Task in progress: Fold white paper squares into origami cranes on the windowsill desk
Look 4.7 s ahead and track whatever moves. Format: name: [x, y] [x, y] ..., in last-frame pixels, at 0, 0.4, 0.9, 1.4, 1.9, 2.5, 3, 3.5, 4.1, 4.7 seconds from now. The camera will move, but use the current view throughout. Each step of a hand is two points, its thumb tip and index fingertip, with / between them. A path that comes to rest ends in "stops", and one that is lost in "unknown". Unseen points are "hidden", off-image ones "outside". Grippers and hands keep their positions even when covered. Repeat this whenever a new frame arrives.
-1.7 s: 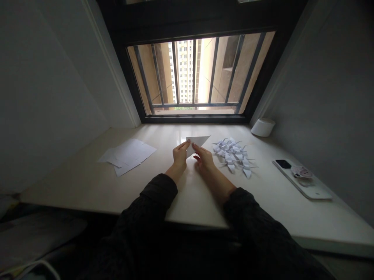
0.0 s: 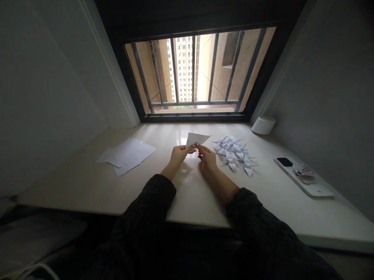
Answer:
white origami paper square: [195, 140] [194, 141] [195, 142] [190, 139] [189, 146] [194, 141] [188, 145] [184, 148] [183, 147] [186, 146]
left hand: [196, 144]/[195, 148] [195, 146]/[194, 148] [194, 145]/[193, 148] [188, 143]/[187, 145] [187, 148]/[182, 145] [191, 144]/[190, 147] [178, 136]/[178, 139] [170, 138]/[172, 142] [168, 138]/[173, 140] [163, 132]/[167, 133]
right hand: [197, 144]/[197, 147] [205, 138]/[205, 143] [211, 137]/[211, 144] [211, 136]/[209, 134] [191, 154]/[193, 156] [190, 150]/[191, 154] [186, 153]/[188, 158] [183, 157]/[184, 161] [182, 157]/[184, 161] [187, 154]/[188, 159]

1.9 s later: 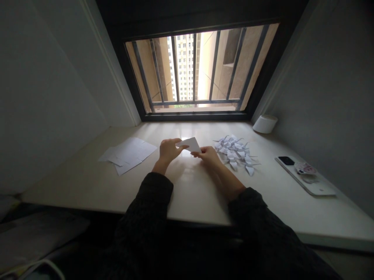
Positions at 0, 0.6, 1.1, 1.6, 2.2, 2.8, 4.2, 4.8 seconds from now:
left hand: [189, 147]/[184, 143] [193, 143]/[192, 146] [179, 135]/[180, 138] [172, 137]/[174, 141] [170, 137]/[174, 139] [164, 131]/[169, 132] [184, 141]/[181, 138] [183, 139]/[183, 139]
right hand: [193, 153]/[195, 155] [192, 149]/[193, 153] [188, 152]/[189, 157] [185, 156]/[186, 160] [184, 156]/[185, 159] [188, 153]/[190, 158] [196, 144]/[197, 137] [196, 145]/[197, 146]

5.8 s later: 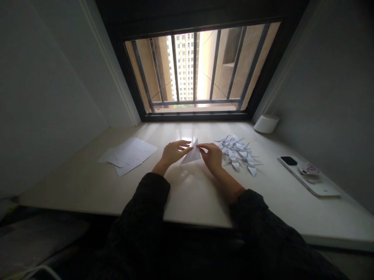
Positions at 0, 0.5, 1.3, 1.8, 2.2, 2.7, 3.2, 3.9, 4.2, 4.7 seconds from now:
white origami paper square: [192, 154] [191, 151] [184, 140] [181, 145] [184, 139] [185, 139] [191, 136] [190, 136] [190, 136] [182, 145]
left hand: [194, 150]/[192, 143] [191, 145]/[189, 141] [175, 134]/[174, 136] [172, 137]/[171, 140] [171, 139]/[171, 141] [173, 140]/[175, 140] [177, 138]/[177, 137] [177, 137]/[176, 139] [177, 139]/[177, 140] [180, 141]/[181, 141]
right hand: [201, 148]/[196, 146] [201, 147]/[197, 145] [194, 150]/[191, 145] [192, 152]/[191, 150] [196, 148]/[197, 146] [200, 144]/[200, 143] [204, 141]/[204, 141] [204, 141]/[204, 142] [203, 141]/[204, 142] [196, 147]/[197, 147]

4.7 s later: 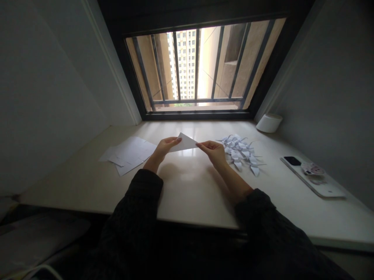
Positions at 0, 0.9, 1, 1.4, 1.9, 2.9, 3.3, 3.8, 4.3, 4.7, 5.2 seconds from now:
white origami paper square: [184, 143] [192, 148] [192, 149] [192, 149] [191, 150] [191, 152] [190, 154] [190, 149] [199, 145] [198, 146] [192, 143]
left hand: [181, 139]/[183, 140] [192, 144]/[190, 139] [192, 144]/[190, 139] [192, 144]/[191, 140] [192, 144]/[191, 139] [192, 144]/[192, 140] [191, 145]/[191, 142] [188, 141]/[187, 139] [191, 142]/[190, 140] [189, 143]/[189, 142] [184, 140]/[184, 140]
right hand: [198, 145]/[199, 145] [196, 145]/[197, 139] [196, 146]/[196, 139] [196, 147]/[195, 139] [196, 147]/[194, 140] [196, 147]/[193, 141] [195, 149]/[190, 144] [195, 148]/[208, 131] [195, 145]/[194, 145] stops

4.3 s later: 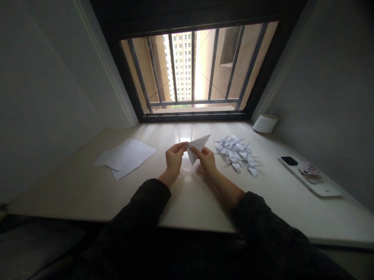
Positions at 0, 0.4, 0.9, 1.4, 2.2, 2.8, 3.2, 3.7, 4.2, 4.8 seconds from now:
white origami paper square: [196, 147] [195, 148] [189, 146] [188, 147] [191, 144] [191, 146] [191, 146] [190, 148] stops
left hand: [188, 145]/[187, 143] [186, 145]/[186, 144] [181, 142]/[181, 142] [180, 143]/[180, 144] [182, 142]/[182, 142] [187, 143]/[185, 142] [187, 144]/[186, 143] [186, 145]/[184, 145] [186, 144]/[184, 143] [192, 149]/[187, 140]

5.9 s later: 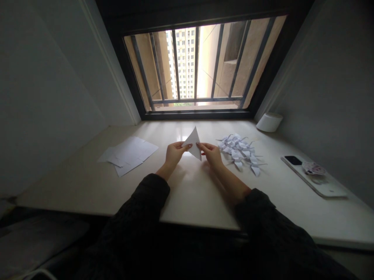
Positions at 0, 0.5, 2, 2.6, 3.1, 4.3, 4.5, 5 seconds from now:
left hand: [193, 145]/[191, 144] [195, 148]/[194, 147] [195, 148]/[193, 151] [193, 148]/[192, 152] [190, 150]/[188, 152] [192, 144]/[192, 145] [192, 144]/[192, 144] [181, 137]/[181, 137]
right hand: [198, 143]/[196, 145] [198, 144]/[196, 147] [210, 136]/[208, 143] [212, 137]/[208, 145] [200, 142]/[203, 136] [194, 147]/[193, 152] [193, 149]/[193, 153] [189, 151]/[189, 156]

